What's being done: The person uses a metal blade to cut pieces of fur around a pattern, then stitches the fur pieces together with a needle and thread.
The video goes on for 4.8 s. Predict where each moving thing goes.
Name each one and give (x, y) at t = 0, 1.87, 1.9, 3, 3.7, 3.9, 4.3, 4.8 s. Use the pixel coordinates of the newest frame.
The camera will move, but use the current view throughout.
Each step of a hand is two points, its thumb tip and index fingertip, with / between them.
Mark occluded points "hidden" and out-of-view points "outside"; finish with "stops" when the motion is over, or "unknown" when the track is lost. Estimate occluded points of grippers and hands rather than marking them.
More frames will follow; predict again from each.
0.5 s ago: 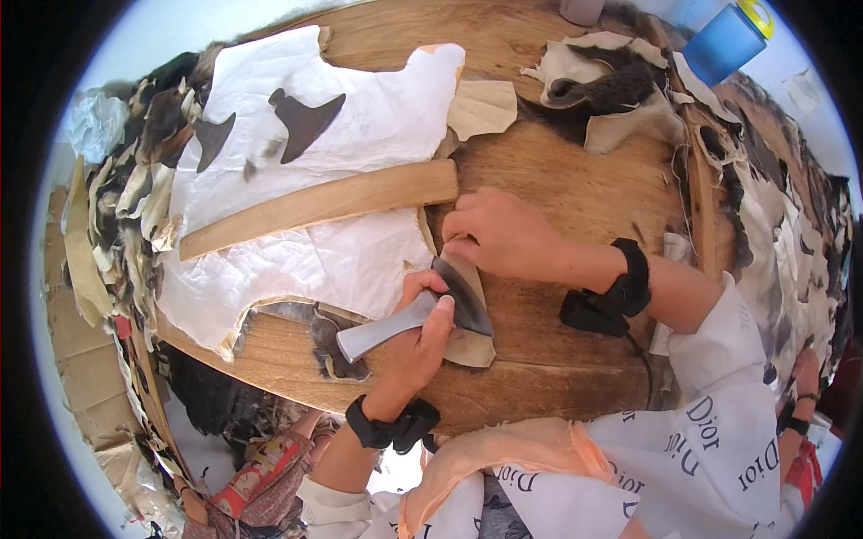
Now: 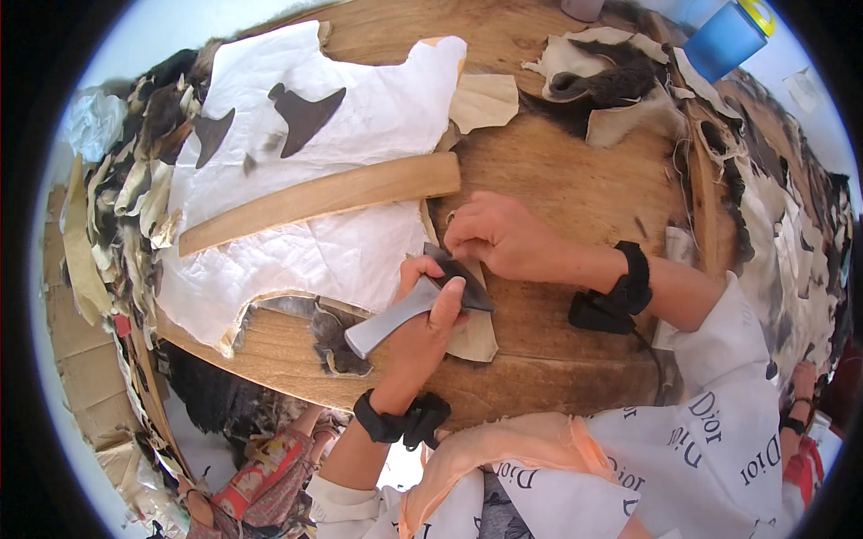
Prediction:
grey-handled fur cutting blade: (421, 300) (395, 338) (394, 334) (225, 355) (218, 421) (218, 407) (231, 383) (215, 330)
left hand: (452, 282)/(442, 274) (432, 381)/(436, 339) (429, 385)/(435, 341) (205, 358)/(240, 318) (210, 421)/(226, 408) (213, 408)/(230, 395) (247, 392)/(255, 369) (241, 341)/(242, 321)
right hand: (463, 249)/(458, 248) (464, 354)/(468, 349) (466, 351)/(469, 347) (614, 271)/(614, 249) (388, 339)/(403, 337) (457, 365)/(471, 359) (433, 397)/(436, 386) (471, 472)/(485, 464)

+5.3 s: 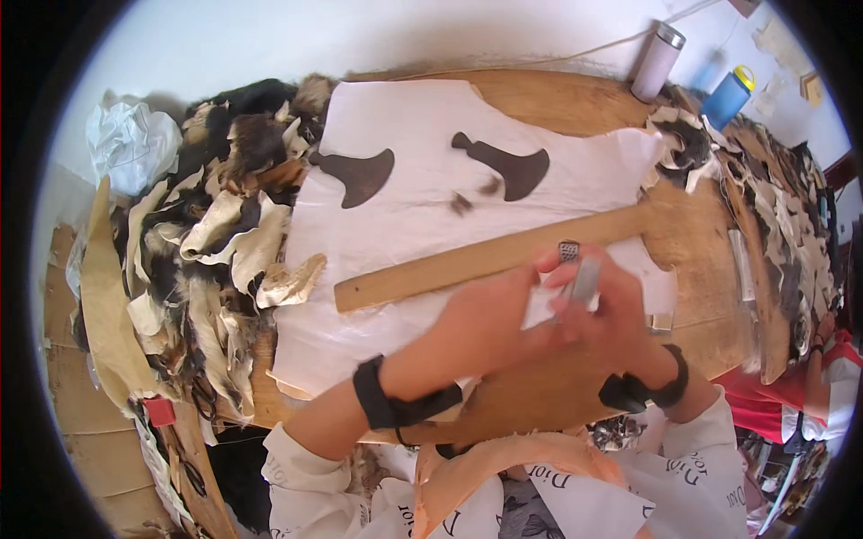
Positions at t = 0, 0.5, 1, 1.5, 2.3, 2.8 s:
grey-handled fur cutting blade: (581, 288) (564, 239) (549, 245) (712, 275) (670, 222) hidden
long wooden ruler: (499, 256) (482, 271) (471, 266) (701, 236) (720, 229) (720, 229)
dark fan-shaped metal blade: (357, 174) (357, 174) (357, 174) (353, 177) (318, 188) hidden
left hand: (546, 336)/(544, 292) (443, 253)/(448, 244) (236, 302)/(226, 289) (294, 205)/(311, 177) (282, 217)/(289, 189) (256, 239)/(242, 223)
right hand: (551, 312)/(550, 273) (569, 262)/(558, 231) (566, 271)/(549, 230) (702, 284)/(714, 270) (667, 231)/(674, 220) (660, 146)/(699, 150)

